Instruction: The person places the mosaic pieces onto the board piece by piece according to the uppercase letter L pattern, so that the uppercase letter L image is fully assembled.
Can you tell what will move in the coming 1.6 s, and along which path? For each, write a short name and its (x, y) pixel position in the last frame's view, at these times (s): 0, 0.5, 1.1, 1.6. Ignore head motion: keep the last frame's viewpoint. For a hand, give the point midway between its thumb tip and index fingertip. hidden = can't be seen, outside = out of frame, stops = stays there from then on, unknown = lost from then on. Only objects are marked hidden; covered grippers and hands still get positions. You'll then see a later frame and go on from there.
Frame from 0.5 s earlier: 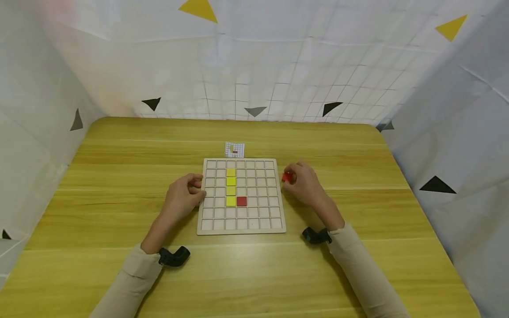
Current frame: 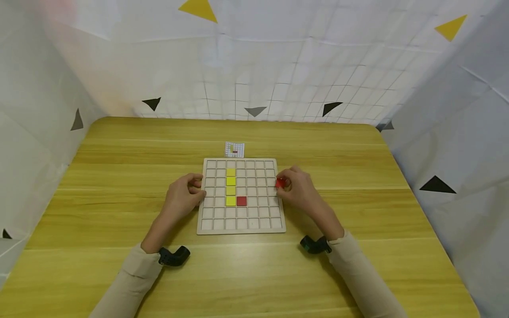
red square mosaic tile: (281, 183) (269, 190) (257, 196) (252, 201)
right hand: (283, 185) (273, 193) (260, 199) (256, 202)

